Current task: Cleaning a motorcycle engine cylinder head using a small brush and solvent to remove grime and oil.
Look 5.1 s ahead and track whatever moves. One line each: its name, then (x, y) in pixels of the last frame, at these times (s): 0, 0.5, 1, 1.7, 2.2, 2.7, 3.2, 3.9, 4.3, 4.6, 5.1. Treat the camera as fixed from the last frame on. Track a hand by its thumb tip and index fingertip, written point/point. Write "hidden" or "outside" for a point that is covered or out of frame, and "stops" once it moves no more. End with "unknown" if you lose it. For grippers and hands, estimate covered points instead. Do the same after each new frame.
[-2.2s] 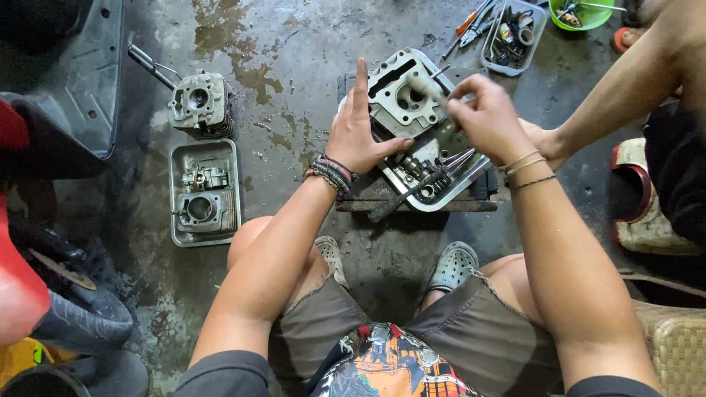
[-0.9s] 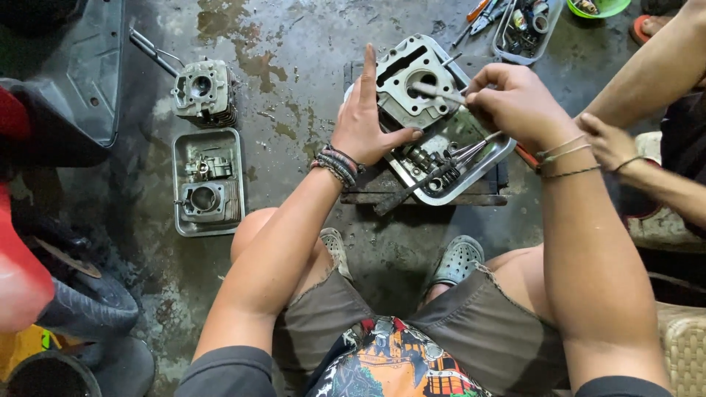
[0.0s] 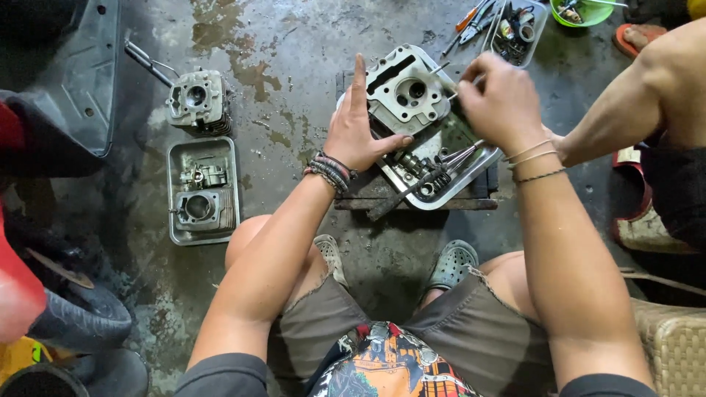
small cleaning brush: (463, 86) (449, 79) (448, 108) (443, 119) (463, 105) (454, 102) (446, 112) (466, 89) (457, 116) (461, 113) (433, 120)
right hand: (470, 85)/(469, 87) (462, 95)/(462, 96) (471, 117)/(472, 114) (472, 124)/(471, 122) (487, 111)/(487, 108) (476, 111)/(479, 103) (465, 121)/(467, 115) (482, 101)/(488, 97) (484, 122)/(483, 123) (479, 119)/(478, 117) (458, 126)/(459, 123)

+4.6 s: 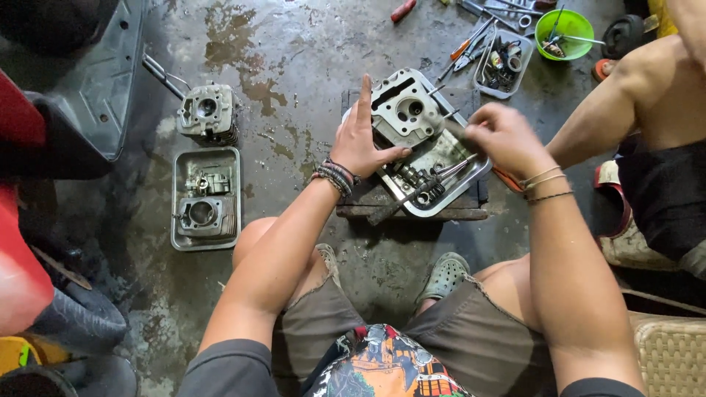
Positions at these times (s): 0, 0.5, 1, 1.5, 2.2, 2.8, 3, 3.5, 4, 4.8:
small cleaning brush: (455, 129) (429, 135) (434, 132) (428, 89) (412, 89) (421, 78) (452, 93) (415, 69) (423, 67) (427, 76)
left hand: (408, 150)/(363, 76) (408, 150)/(365, 76) (407, 148)/(364, 75) (409, 153)/(363, 76) (411, 150)/(350, 79) (407, 153)/(349, 78) (403, 150)/(346, 73) (409, 142)/(354, 68) (412, 147)/(363, 72) (406, 145)/(355, 71)
right hand: (471, 135)/(470, 133) (452, 140)/(453, 138) (455, 139)/(456, 132) (451, 97)/(453, 95) (431, 92)/(437, 89) (438, 87)/(440, 85) (474, 99)/(474, 95) (436, 73)/(437, 74) (443, 72)/(443, 74) (450, 83)/(449, 83)

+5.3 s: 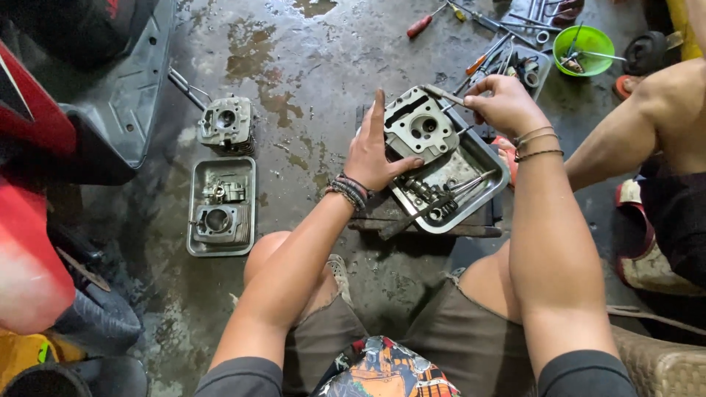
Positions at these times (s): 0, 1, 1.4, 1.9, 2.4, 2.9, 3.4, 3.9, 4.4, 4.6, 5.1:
small cleaning brush: (447, 96) (445, 79) (431, 88) (439, 80) (443, 73) (448, 75) (446, 78) (398, 121) (410, 92) (442, 93) (495, 136)
left hand: (423, 159)/(379, 87) (428, 166)/(388, 93) (429, 167)/(388, 95) (429, 166)/(390, 95) (429, 168)/(389, 96) (430, 166)/(387, 95) (429, 164)/(372, 92) (431, 158)/(385, 113) (426, 163)/(382, 120) (425, 163)/(380, 117) (422, 169)/(378, 103)
right hand: (468, 105)/(467, 99) (465, 89)/(466, 90) (452, 91)/(454, 90) (455, 86)/(457, 83) (462, 83)/(462, 81) (467, 84)/(469, 82) (466, 88)/(466, 87) (419, 122)/(422, 121) (432, 94)/(438, 94) (456, 100)/(458, 99) (519, 142)/(519, 134)

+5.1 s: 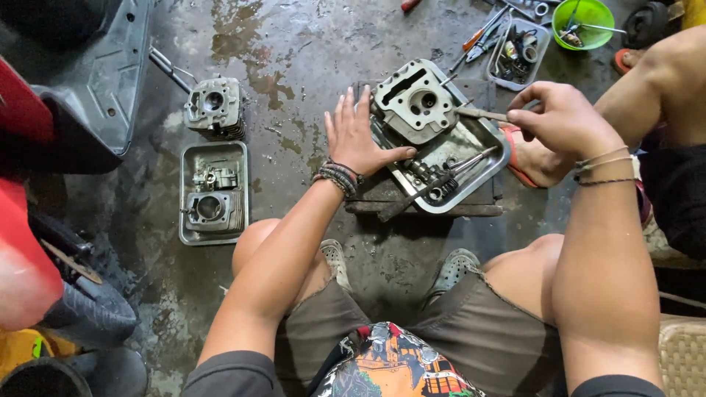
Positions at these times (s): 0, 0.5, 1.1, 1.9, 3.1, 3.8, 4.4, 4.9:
small cleaning brush: (488, 114) (482, 110) (468, 83) (484, 102) (449, 146) (467, 150) (448, 151) (446, 153)
left hand: (414, 151)/(366, 84) (414, 151)/(361, 80) (412, 148)/(360, 84) (363, 81)/(354, 59) (331, 96)/(359, 108) (346, 99)/(361, 106) (352, 102)/(365, 110) (352, 103)/(364, 112)
right hand: (512, 119)/(512, 111) (506, 115)/(506, 108) (490, 91)/(488, 91) (504, 108)/(501, 104) (469, 154)/(463, 144) (497, 153)/(487, 152) (478, 153)/(466, 152) (477, 154)/(465, 154)

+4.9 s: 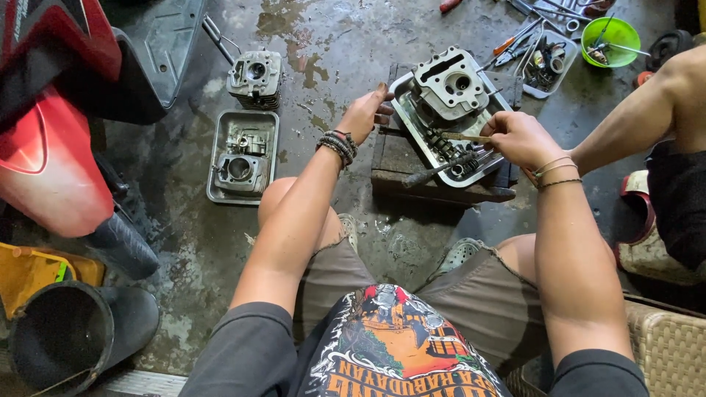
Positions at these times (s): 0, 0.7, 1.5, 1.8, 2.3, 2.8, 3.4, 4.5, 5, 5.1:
grey metal cylinder head with two studs: (450, 87) (450, 87) (450, 87) (450, 87) (450, 87) (450, 87) (455, 87) (445, 81) (438, 67) (438, 67)
small cleaning brush: (468, 138) (465, 132) (494, 131) (473, 128) (487, 126) (491, 129) (485, 124) (503, 98) (502, 95) (504, 80)
left hand: (387, 81)/(394, 94) (390, 85)/(396, 96) (402, 97)/(401, 108) (408, 103)/(409, 118) (405, 94)/(415, 120) (399, 88)/(407, 95) (441, 108)/(413, 59) (449, 98)/(427, 41) (420, 64)/(413, 47) (417, 64)/(412, 49)
right hand: (497, 141)/(486, 141) (494, 139)/(485, 134) (520, 137)/(510, 134) (494, 136)/(484, 130) (513, 133)/(504, 129) (517, 138)/(511, 134) (494, 130)/(491, 127) (528, 114)/(521, 110) (525, 110)/(517, 103) (522, 100)/(518, 88)

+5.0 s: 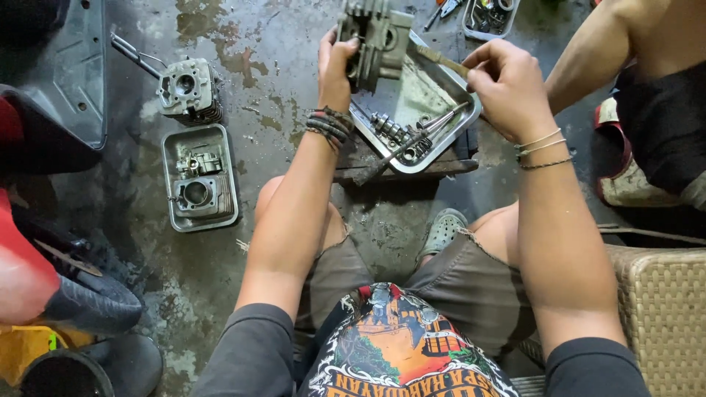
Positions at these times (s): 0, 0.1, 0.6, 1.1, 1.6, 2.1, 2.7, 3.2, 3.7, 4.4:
grey metal cylinder head with two studs: (373, 42) (372, 42) (365, 34) (391, 44) (392, 43) (394, 67) (375, 64) (361, 56) (343, 38) (371, 79)
small cleaning brush: (447, 62) (444, 46) (426, 77) (456, 25) (462, 17) (454, 59) (452, 65) (434, 23) (436, 37) (445, 66)
left hand: (352, 43)/(343, 22) (348, 44)/(343, 25) (341, 40)/(335, 24) (337, 35)/(386, 41) (336, 35)/(381, 35) (359, 59)/(382, 43) (341, 56)/(356, 40) (304, 46)/(346, 31) (292, 45)/(359, 12) (321, 55)/(354, 55)
right hand: (474, 74)/(465, 67) (469, 64)/(462, 51) (457, 95)/(442, 85) (420, 72)/(454, 23) (477, 43)/(476, 12) (479, 65)/(475, 63) (477, 74)/(481, 69) (451, 49)/(447, 43) (463, 58)/(456, 53) (483, 69)/(471, 65)

